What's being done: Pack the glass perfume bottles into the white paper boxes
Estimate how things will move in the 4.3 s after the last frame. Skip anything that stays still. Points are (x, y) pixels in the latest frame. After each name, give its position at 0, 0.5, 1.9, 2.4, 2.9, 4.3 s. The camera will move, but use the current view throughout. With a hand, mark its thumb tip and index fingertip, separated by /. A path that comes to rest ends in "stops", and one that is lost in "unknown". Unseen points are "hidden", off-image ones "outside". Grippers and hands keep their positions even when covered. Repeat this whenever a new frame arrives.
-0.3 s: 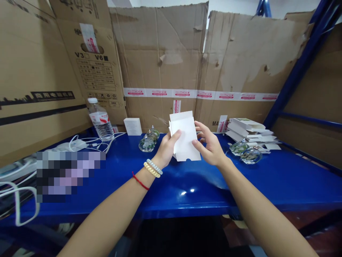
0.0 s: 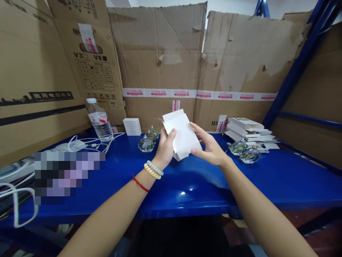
plain white cardboard liner: (182, 136) (191, 142) (190, 137) (189, 132) (203, 122) (206, 122)
white perfume box with flower picture: hidden (177, 157) (177, 157) (177, 157) (177, 157) (185, 153)
left hand: (175, 128)/(172, 126) (160, 121)/(163, 122) (182, 133)/(183, 131) (185, 132)/(179, 128) (171, 126)/(165, 125) (189, 160)/(177, 132)
right hand: (189, 149)/(187, 124) (201, 139)/(200, 131) (199, 135)/(199, 127) (205, 130)/(202, 129) (213, 123)/(214, 118) (213, 123)/(211, 122)

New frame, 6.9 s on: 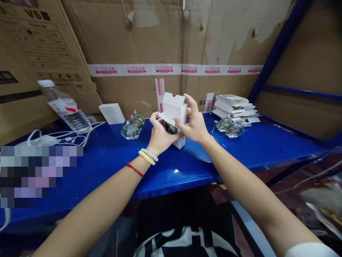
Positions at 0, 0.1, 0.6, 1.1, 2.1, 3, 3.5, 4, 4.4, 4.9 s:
plain white cardboard liner: (175, 111) (173, 113) (181, 116) (167, 115) (163, 119) (172, 127) (178, 123) (178, 122) (181, 124) (192, 112)
white perfume box with flower picture: (174, 132) (173, 132) (181, 136) (170, 132) (163, 135) (168, 133) (170, 132) (169, 131) (165, 138) (164, 137)
left hand: (183, 134)/(162, 115) (184, 134)/(163, 115) (192, 137)/(170, 117) (177, 135)/(160, 113) (157, 124)/(163, 111) (171, 148)/(176, 123) (176, 146)/(175, 119) (177, 143)/(173, 118) (176, 146)/(172, 121) (175, 143)/(167, 116)
right hand: (174, 121)/(179, 102) (174, 122)/(175, 107) (183, 125)/(183, 117) (167, 129)/(166, 107) (167, 134)/(162, 129) (179, 123)/(174, 124) (183, 114)/(186, 111) (181, 128)/(180, 106) (180, 131)/(178, 113) (200, 117)/(200, 99)

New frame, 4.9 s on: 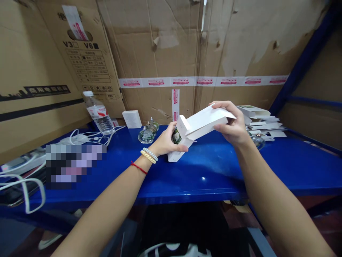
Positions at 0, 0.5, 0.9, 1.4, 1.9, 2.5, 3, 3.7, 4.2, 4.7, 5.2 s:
plain white cardboard liner: (206, 122) (218, 112) (210, 116) (204, 120) (204, 123) (204, 126) (194, 123) (188, 132) (185, 135) (190, 135) hidden
white perfume box with flower picture: (177, 143) (185, 136) (195, 151) (182, 132) (180, 135) (180, 138) (185, 136) (186, 146) stops
left hand: (187, 151)/(181, 124) (183, 142)/(181, 128) (185, 163)/(196, 137) (189, 147)/(178, 124) (190, 149)/(180, 127) (190, 150)/(182, 129) (192, 142)/(186, 125) (192, 150)/(187, 118) (180, 130)/(188, 125) (178, 130)/(181, 132) (182, 138)/(188, 136)
right hand: (214, 128)/(214, 110) (228, 111)/(229, 101) (217, 116)/(221, 104) (212, 127)/(216, 109) (212, 131)/(212, 113) (210, 134)/(208, 117) (200, 132)/(196, 111) (191, 134)/(187, 126) (192, 135)/(191, 123) (198, 135)/(191, 131) (194, 134)/(192, 135)

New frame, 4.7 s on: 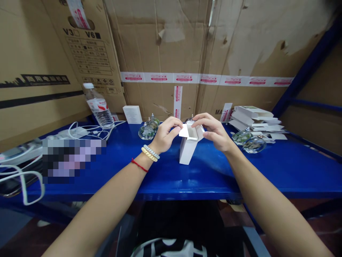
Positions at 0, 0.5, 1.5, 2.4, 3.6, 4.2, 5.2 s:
white perfume box with flower picture: (188, 145) (187, 146) (190, 143) (193, 136) (186, 133) (188, 131) (213, 121)
left hand: (180, 127)/(183, 129) (184, 136)/(189, 134) (194, 148)/(191, 132) (197, 148)/(194, 131) (179, 133)/(176, 113) (186, 131)/(179, 121) (134, 111)/(132, 110)
right hand: (200, 133)/(193, 129) (197, 132)/(194, 133) (194, 136)/(192, 129) (211, 122)/(207, 114) (186, 145)/(183, 132) (195, 142)/(187, 130) (211, 130)/(214, 126)

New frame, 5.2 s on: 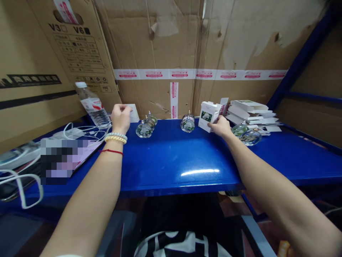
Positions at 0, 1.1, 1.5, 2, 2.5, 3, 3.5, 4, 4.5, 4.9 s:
round glass perfume bottle: (144, 130) (145, 130) (145, 130) (136, 126) (143, 132) (164, 139) (178, 143) (187, 138) (187, 141) (186, 142)
left hand: (130, 109)/(128, 109) (155, 131)/(139, 130) (156, 130)/(142, 130) (145, 125)/(133, 127) (151, 135)/(142, 133) (164, 149)/(171, 134) (175, 152)/(182, 138) (142, 134)/(141, 133) (147, 135)/(146, 134) (148, 127)/(143, 131)
right hand: (208, 126)/(211, 121) (209, 122)/(219, 114) (208, 124)/(212, 120) (208, 124)/(213, 121) (212, 120)/(223, 112) (195, 125)/(195, 115) (179, 147)/(177, 135) (186, 141)/(190, 134) (186, 144)/(189, 135) (184, 145)/(188, 136)

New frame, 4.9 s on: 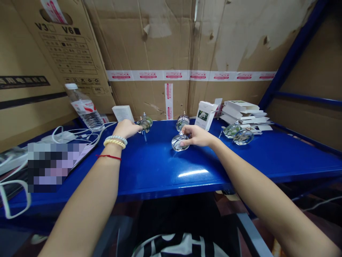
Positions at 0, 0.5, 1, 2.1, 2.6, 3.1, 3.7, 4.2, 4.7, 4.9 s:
small spray pump with tube: (141, 127) (176, 131) (178, 133) stops
left hand: (143, 129)/(138, 133) (176, 131)/(174, 127) (177, 134)/(178, 133) (180, 143)/(176, 131) (179, 147)/(178, 139) (179, 148)/(179, 139) (176, 147)/(180, 139) (176, 147)/(179, 140) (176, 147)/(180, 135) (169, 142)/(172, 134)
right hand: (179, 146)/(183, 137) (175, 147)/(181, 137) (175, 147)/(181, 138) (177, 132)/(175, 132) (177, 132)/(174, 131) (178, 134)/(173, 132) (176, 134)/(174, 133) (176, 134)/(174, 134) (177, 137)/(173, 131) (175, 141)/(173, 132)

